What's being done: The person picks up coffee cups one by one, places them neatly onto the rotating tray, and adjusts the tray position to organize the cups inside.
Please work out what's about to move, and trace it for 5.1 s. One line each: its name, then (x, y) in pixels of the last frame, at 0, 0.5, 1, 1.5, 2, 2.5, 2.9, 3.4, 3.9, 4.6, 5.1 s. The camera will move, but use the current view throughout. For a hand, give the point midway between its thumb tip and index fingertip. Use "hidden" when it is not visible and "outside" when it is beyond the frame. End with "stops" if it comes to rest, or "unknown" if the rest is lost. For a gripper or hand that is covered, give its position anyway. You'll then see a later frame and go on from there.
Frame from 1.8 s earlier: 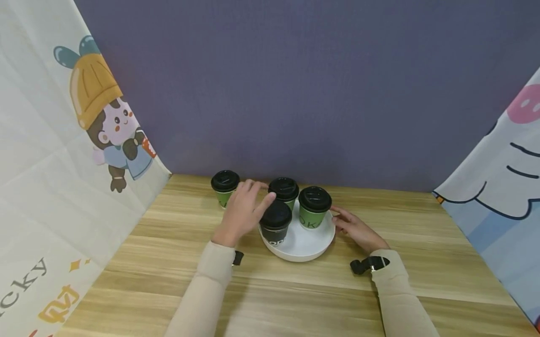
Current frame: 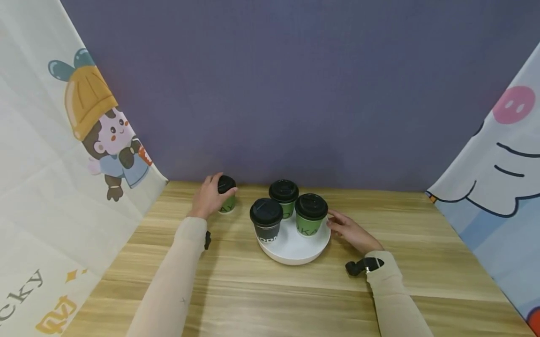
green coffee cup with black lid: (226, 194) (226, 194) (223, 196) (222, 196) (221, 198) (221, 198) (221, 198) (224, 196) (227, 200) (236, 210) (246, 215)
left hand: (230, 181) (230, 181) (226, 183) (225, 189) (224, 192) (224, 192) (225, 191) (228, 187) (231, 189) (243, 199) (254, 204)

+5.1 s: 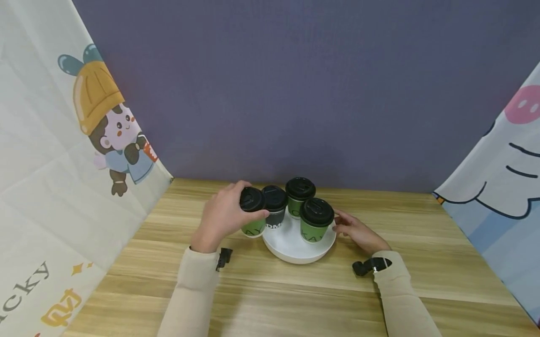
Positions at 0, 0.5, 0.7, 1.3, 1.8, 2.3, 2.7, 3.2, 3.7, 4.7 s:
green coffee cup with black lid: (252, 212) (263, 216) (268, 217) (277, 224) (279, 227) (282, 228) (283, 229) (286, 231) (285, 231) (280, 233)
left hand: (260, 202) (272, 205) (277, 207) (284, 214) (286, 219) (290, 221) (289, 223) (291, 224) (292, 223) (286, 212)

